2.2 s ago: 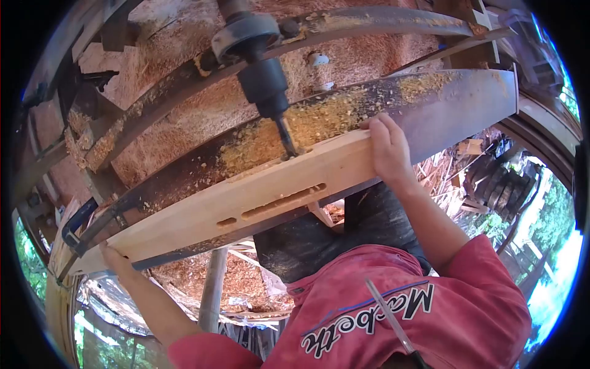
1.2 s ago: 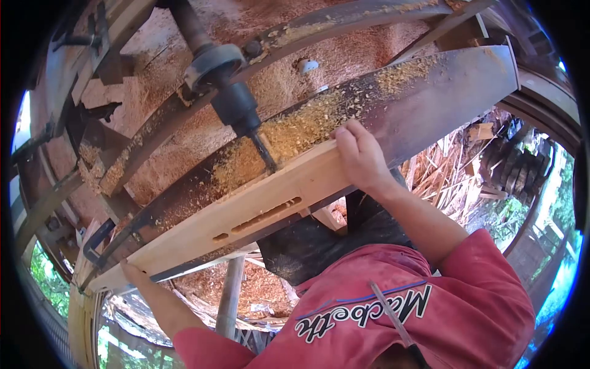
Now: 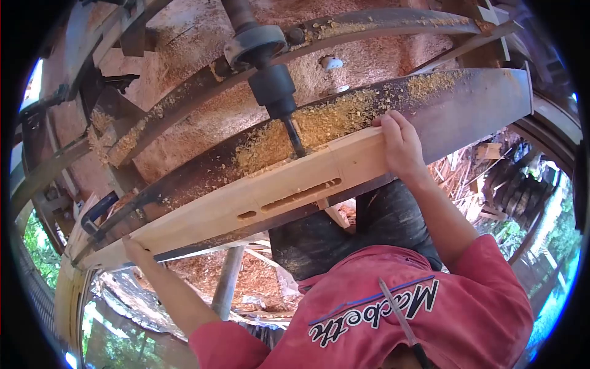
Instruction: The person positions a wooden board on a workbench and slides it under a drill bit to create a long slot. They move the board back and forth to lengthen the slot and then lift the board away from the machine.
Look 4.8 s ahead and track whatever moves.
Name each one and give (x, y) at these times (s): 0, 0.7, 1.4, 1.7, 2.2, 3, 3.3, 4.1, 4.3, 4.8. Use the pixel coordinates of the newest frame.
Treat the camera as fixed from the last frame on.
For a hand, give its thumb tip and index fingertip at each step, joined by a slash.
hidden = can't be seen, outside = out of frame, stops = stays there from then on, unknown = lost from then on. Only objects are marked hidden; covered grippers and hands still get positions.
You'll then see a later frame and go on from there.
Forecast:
long pale wooden board with slots: (253, 196) (259, 207) (251, 197) (260, 210) (251, 195) (250, 192) (253, 192) (253, 199) (259, 197) (243, 205)
right hand: (382, 118)/(375, 125) (395, 139)/(386, 142) (392, 123)/(383, 126) (401, 141)/(391, 142) (396, 124)/(385, 128) (395, 116)/(386, 122) (392, 118)/(384, 124) (388, 120)/(380, 126) (394, 119)/(385, 125) (376, 130)/(369, 136)

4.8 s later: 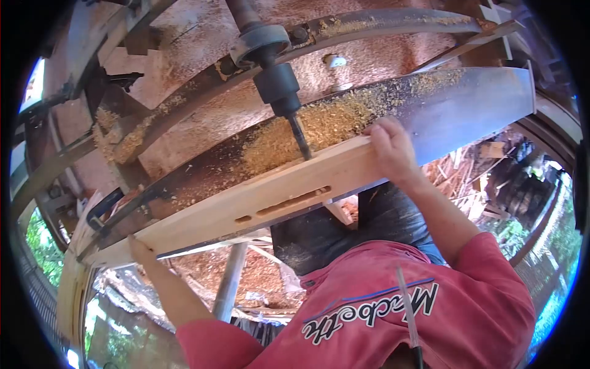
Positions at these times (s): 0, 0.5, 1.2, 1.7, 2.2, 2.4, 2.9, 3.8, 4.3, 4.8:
long pale wooden board with slots: (247, 201) (250, 203) (250, 202) (250, 191) (258, 191) (273, 212) (270, 207) (264, 186) (269, 187) (272, 192)
left hand: (129, 233)/(135, 235) (135, 233)/(144, 237) (133, 233)/(140, 237) (129, 227)/(139, 232) (136, 228)/(145, 230) (143, 234)/(151, 234) (141, 232)/(151, 235) (136, 223)/(147, 226) stops
right hand: (377, 127)/(371, 133) (380, 131)/(375, 136) (377, 131)/(373, 136) (384, 115)/(380, 119) (398, 114)/(396, 121) (410, 141)/(406, 147) (409, 130)/(403, 131) (410, 111)/(404, 114) (416, 110)/(408, 114) (414, 118)/(409, 122)

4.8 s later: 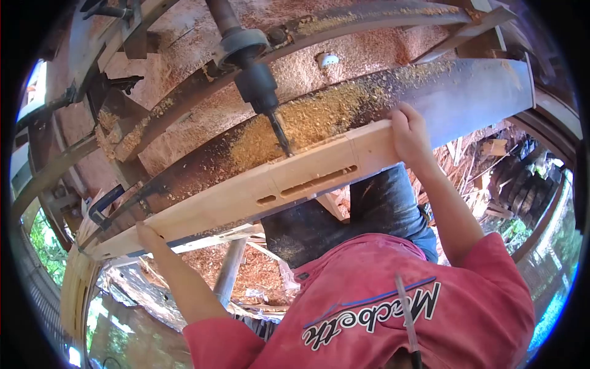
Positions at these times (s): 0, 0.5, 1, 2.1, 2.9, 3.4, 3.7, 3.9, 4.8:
long pale wooden board with slots: (258, 186) (253, 186) (240, 195) (247, 185) (239, 186) (243, 187) (233, 189) (244, 186) (260, 186)
left hand: (137, 218)/(145, 220) (136, 218)/(144, 222) (128, 221)/(136, 222) (131, 219)/(138, 223) (125, 215)/(133, 219) (124, 221)/(133, 225) (123, 218)/(130, 222) (125, 216)/(135, 217) (137, 219)/(147, 214)
right hand: (397, 110)/(392, 115) (389, 110)/(385, 117) (361, 125)/(358, 131) (373, 107)/(369, 115) (365, 110)/(363, 117) (361, 112)/(357, 119) (348, 114)/(346, 124) (372, 107)/(368, 115) (401, 111)/(396, 118)

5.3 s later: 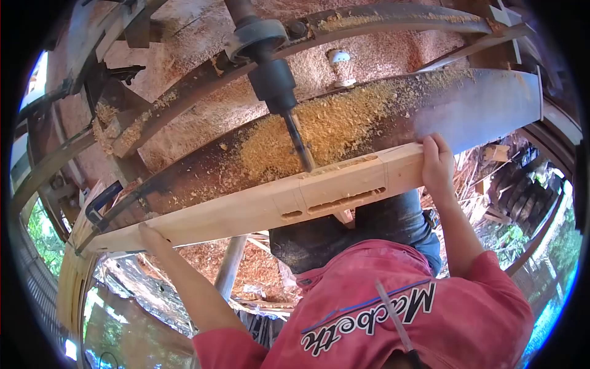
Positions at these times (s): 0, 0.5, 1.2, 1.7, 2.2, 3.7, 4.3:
long pale wooden board with slots: (277, 204) (273, 186) (274, 181) (282, 193) (279, 184) (271, 180) (264, 182)
right hand: (427, 130)/(419, 132) (428, 117)/(420, 122) (427, 104)/(418, 111) (433, 123)/(423, 128) (431, 115)/(421, 119) (423, 109)/(413, 115) (410, 113)/(402, 118)

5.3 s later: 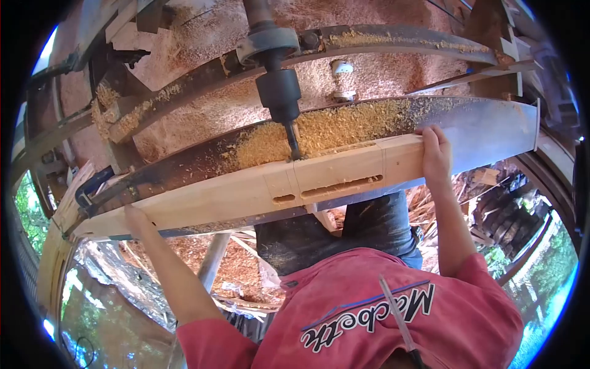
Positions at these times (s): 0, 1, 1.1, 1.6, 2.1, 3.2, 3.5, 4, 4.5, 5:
long pale wooden board with slots: (272, 184) (235, 188) (233, 189) (268, 184) (243, 191) (238, 201) (234, 195) (243, 189) (273, 182) (235, 192)
left hand: (126, 203)/(137, 206) (109, 205)/(117, 211) (107, 204)/(116, 208) (124, 202)/(131, 205) (114, 205)/(120, 205) (113, 211)/(122, 214) (110, 210)/(119, 210) (116, 204)/(125, 208) (126, 200)/(135, 203) (111, 207)/(119, 208)
right hand: (427, 128)/(417, 132) (366, 141)/(361, 146) (365, 139)/(361, 144) (422, 130)/(412, 134) (386, 141)/(377, 147) (364, 155)/(357, 160) (362, 146)/(357, 151) (387, 135)/(381, 142) (423, 128)/(413, 132) (363, 140)/(355, 147)

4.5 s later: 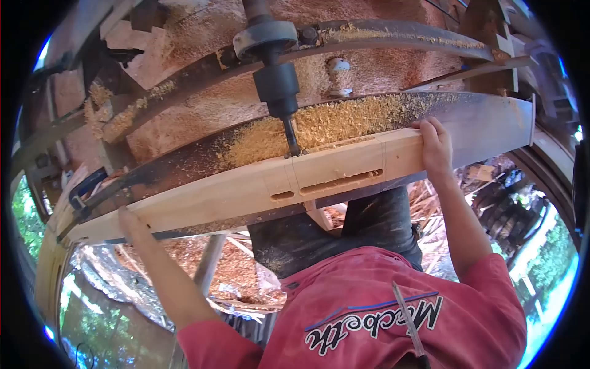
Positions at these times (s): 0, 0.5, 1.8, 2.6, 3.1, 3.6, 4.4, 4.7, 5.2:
long pale wooden board with slots: (270, 180) (231, 191) (229, 190) (267, 187) (228, 201) (272, 216) (308, 215) (309, 235) (281, 258)
left hand: (120, 202)/(129, 205) (105, 210)/(113, 210) (106, 211)/(112, 213) (118, 209)/(128, 208) (107, 215)/(114, 216) (138, 219)/(145, 222) (219, 227)/(210, 221) (223, 240)/(212, 229) (193, 254)/(194, 238)
right hand: (421, 123)/(412, 127) (362, 135)/(354, 142) (359, 133)/(356, 141) (413, 127)/(406, 132) (361, 148)/(358, 156) (424, 177)/(418, 174) (469, 177)/(466, 176) (474, 186)/(483, 188) (470, 214)/(464, 202)

